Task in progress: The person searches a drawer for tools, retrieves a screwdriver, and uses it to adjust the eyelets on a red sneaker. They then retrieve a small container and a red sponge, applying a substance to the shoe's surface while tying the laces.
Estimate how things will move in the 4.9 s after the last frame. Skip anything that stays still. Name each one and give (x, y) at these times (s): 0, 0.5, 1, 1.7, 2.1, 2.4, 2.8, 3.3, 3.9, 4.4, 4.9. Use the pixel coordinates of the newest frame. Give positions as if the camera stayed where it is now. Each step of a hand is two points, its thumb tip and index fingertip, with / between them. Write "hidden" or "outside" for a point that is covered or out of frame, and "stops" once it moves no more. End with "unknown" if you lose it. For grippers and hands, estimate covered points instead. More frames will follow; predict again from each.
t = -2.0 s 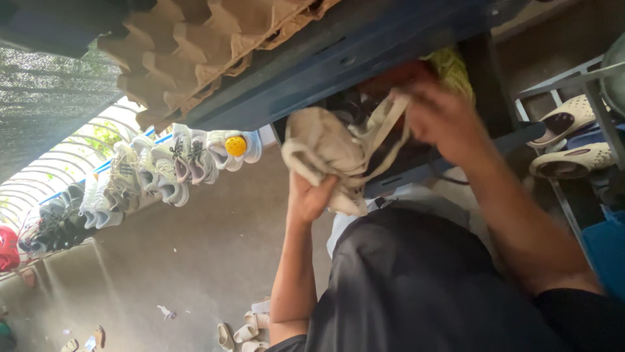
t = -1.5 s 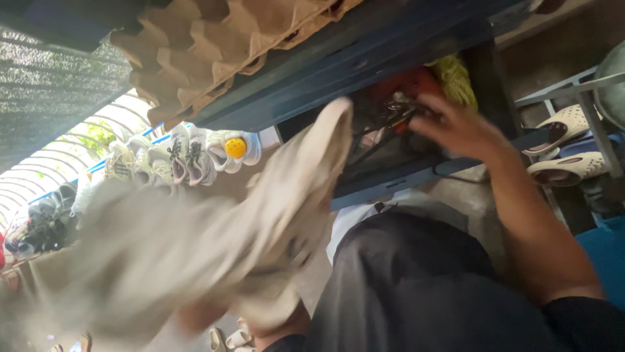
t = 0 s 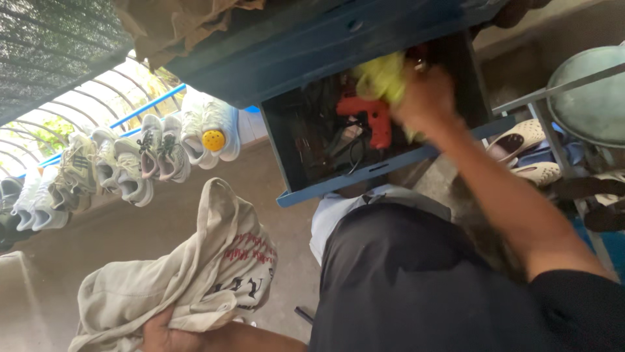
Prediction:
beige canvas tote bag: (195, 274) (202, 275) (195, 279) (201, 293) (196, 313) (204, 338) (341, 209) (394, 128) (395, 103) stops
yellow rope bundle: (386, 83) (336, 145) stops
blue plastic drawer: (381, 127) (381, 127) (381, 127) (381, 127) (381, 127) (381, 127) (381, 127) (381, 127) (381, 127) (414, 153) (397, 149)
black power cord: (353, 154) (353, 154) (353, 154) (353, 154) (353, 154) (353, 154) (353, 161) (352, 166) (351, 170) (369, 173) (376, 152)
left hand: (167, 290)/(139, 298) (163, 299)/(144, 305) (167, 299)/(152, 309) (164, 307)/(150, 318) (153, 320)/(147, 318) (182, 305)/(178, 293) (241, 202)/(251, 188) (327, 131)/(329, 118) (359, 182)/(340, 176) (373, 194)/(355, 180) (394, 170)/(385, 160)
right hand: (389, 108)/(402, 70) (350, 106)/(374, 70) (364, 37)/(372, 26) (329, 112)/(327, 102) (454, 82)/(447, 73) (352, 238)/(332, 208) (374, 182)/(360, 164) (408, 96)/(430, 94) (436, 201)/(432, 205) (438, 193)/(429, 204) (424, 185)/(414, 191)

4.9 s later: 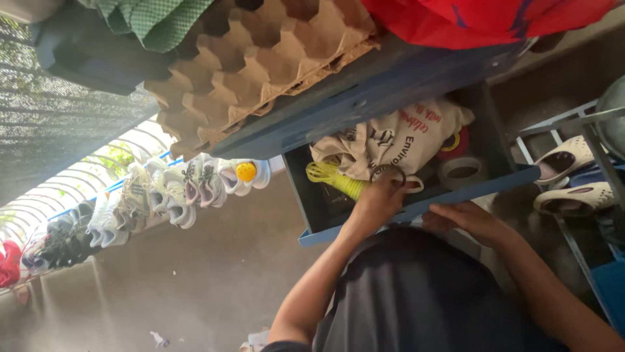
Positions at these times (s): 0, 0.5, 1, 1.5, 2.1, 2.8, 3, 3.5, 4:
blue plastic drawer: (405, 171) (388, 146) (354, 100) stops
blue plastic drawer: hidden hidden hidden (383, 129) (368, 110) (388, 147) (393, 157) (388, 172) (395, 166)
black power cord: (387, 174) (372, 145) hidden hidden hidden hidden hidden hidden hidden
left hand: (402, 190)/(394, 181) (333, 200)/(316, 182) (316, 197)/(306, 197) (327, 258)/(320, 252) (360, 214)/(357, 204) (359, 174)/(359, 169) (373, 168)/(366, 153) (406, 168)/(406, 158) (403, 167)/(401, 160)
right hand: (435, 206)/(426, 212) (413, 174)/(403, 176) (368, 126)/(365, 125) (385, 121)/(383, 117) (368, 110)/(368, 110) (381, 179)/(378, 179) (391, 183)/(386, 183) (392, 204)/(388, 204) (447, 216)/(441, 214)

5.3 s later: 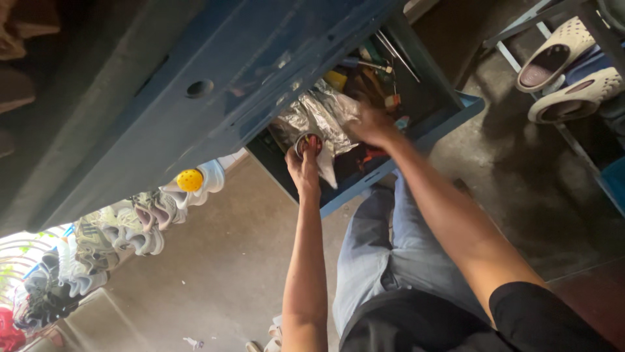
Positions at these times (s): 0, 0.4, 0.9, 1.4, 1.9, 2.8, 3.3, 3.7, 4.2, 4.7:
round shoe polish tin: (309, 147) (280, 152) (303, 146) (306, 154) (311, 155) (293, 199) (297, 205) (311, 197) (297, 233) (285, 255)
shiny plastic bag: (324, 117) (293, 120) (264, 116) stops
orange-handled screwdriver: (393, 100) (393, 100) (384, 102) (378, 103) (372, 108) (365, 103) (343, 118) (347, 108) (347, 57) (347, 57)
red shoe brush: (377, 153) (377, 153) (377, 153) (377, 153) (377, 153) (377, 153) (377, 153) (351, 151) (321, 148) (308, 130)
left hand: (310, 142)/(306, 141) (282, 151)/(278, 149) (301, 153)/(300, 143) (304, 158)/(305, 149) (308, 161)/(310, 152) (286, 197)/(284, 181) (282, 197)/(288, 188) (294, 192)/(301, 182) (292, 237)/(284, 226) (289, 264)/(272, 255)
right hand: (348, 122)/(357, 106) (305, 158)/(313, 137) (380, 107)/(383, 105) (373, 100)/(379, 93) (373, 91)/(368, 88) (340, 98)/(334, 102) (303, 147)/(297, 141) (315, 133)/(317, 136) (318, 152)/(321, 135) (300, 129)/(301, 125)

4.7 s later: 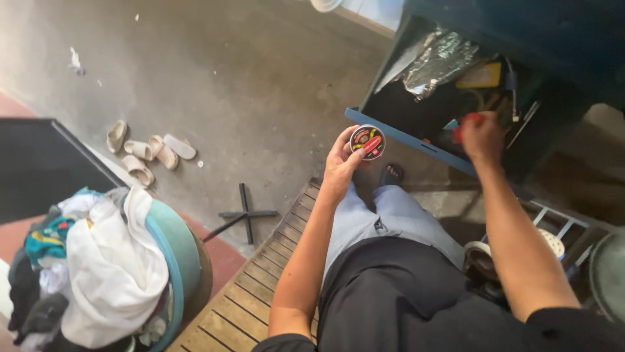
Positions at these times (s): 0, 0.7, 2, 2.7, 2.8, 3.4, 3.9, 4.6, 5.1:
round shoe polish tin: (367, 143) (257, 149) (174, 64) (144, 63) (141, 61) (138, 19) outside outside outside
red shoe brush: (469, 125) (376, 160) (249, 85) (213, 55) (211, 56) (203, 35) outside outside outside
left hand: (363, 150)/(357, 127) (280, 152)/(277, 133) (200, 78)/(205, 74) (158, 85)/(169, 77) (154, 83)/(164, 75) (153, 31)/(161, 32) outside outside outside
right hand: (473, 117)/(473, 116) (348, 160)/(366, 155) (201, 82)/(201, 71) (176, 35)/(177, 46) (174, 38)/(177, 46) (172, 17)/(180, 16) outside outside outside

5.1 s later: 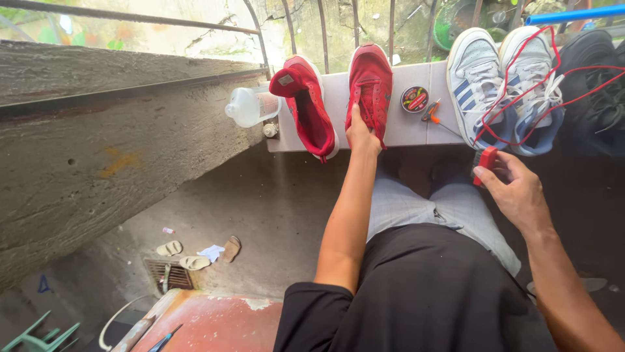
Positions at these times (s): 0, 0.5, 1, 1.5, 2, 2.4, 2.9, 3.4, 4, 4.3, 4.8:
red shoe brush: (483, 165) (473, 159) (529, 138) (594, 163) outside outside (562, 197) (540, 211) (542, 244) (534, 236) (614, 225)
red sneaker: (369, 93) (384, 111) (451, 116) (467, 129) (461, 143) (462, 156) (455, 172) (466, 177) (474, 176) (477, 178) (484, 173)
left hand: (353, 105)/(361, 106) (362, 122)/(373, 119) (412, 137)/(441, 124) (444, 155)/(472, 136) (438, 173)/(464, 148) (471, 210)/(471, 166) (477, 202)/(474, 180) (486, 212)/(489, 187) (479, 200)/(490, 202) (478, 201)/(497, 195) (464, 177)/(488, 176)
right hand: (479, 172)/(489, 154) (466, 166)/(486, 140) (514, 155)/(549, 124) (556, 177)/(589, 153) outside (599, 173)/outside (538, 211)/(578, 184) (530, 217)/(562, 199) (523, 232)/(550, 224) (514, 230)/(540, 229) (579, 231)/(580, 219)

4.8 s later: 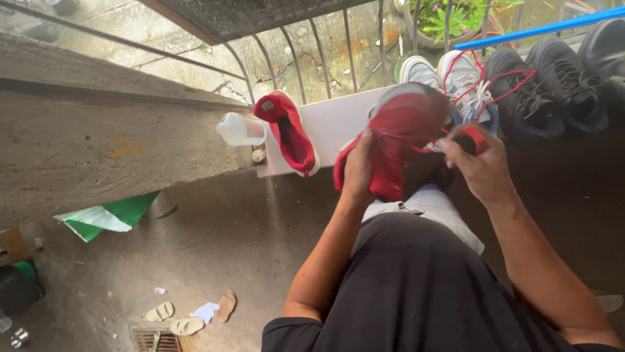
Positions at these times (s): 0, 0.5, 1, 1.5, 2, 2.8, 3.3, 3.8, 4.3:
red shoe brush: (469, 140) (413, 168) (403, 135) (369, 132) (362, 133) (344, 124) (326, 128) (367, 132) (342, 130)
red sneaker: (393, 139) (383, 136) (378, 146) (346, 143) (347, 137) (341, 139) (341, 143) stops
left hand: (365, 132)/(386, 133) (376, 138)/(387, 137) (372, 145)/(386, 147) (338, 142)/(350, 143) (342, 139)/(338, 147) (335, 146)/(327, 142) stops
right hand: (447, 149)/(450, 144) (400, 185)/(399, 147) (395, 141)/(410, 117) (365, 138)/(372, 128) (361, 141)/(367, 126) (347, 134)/(343, 116) (335, 138)/(328, 123) (359, 143)/(350, 131) (356, 140)/(348, 125)

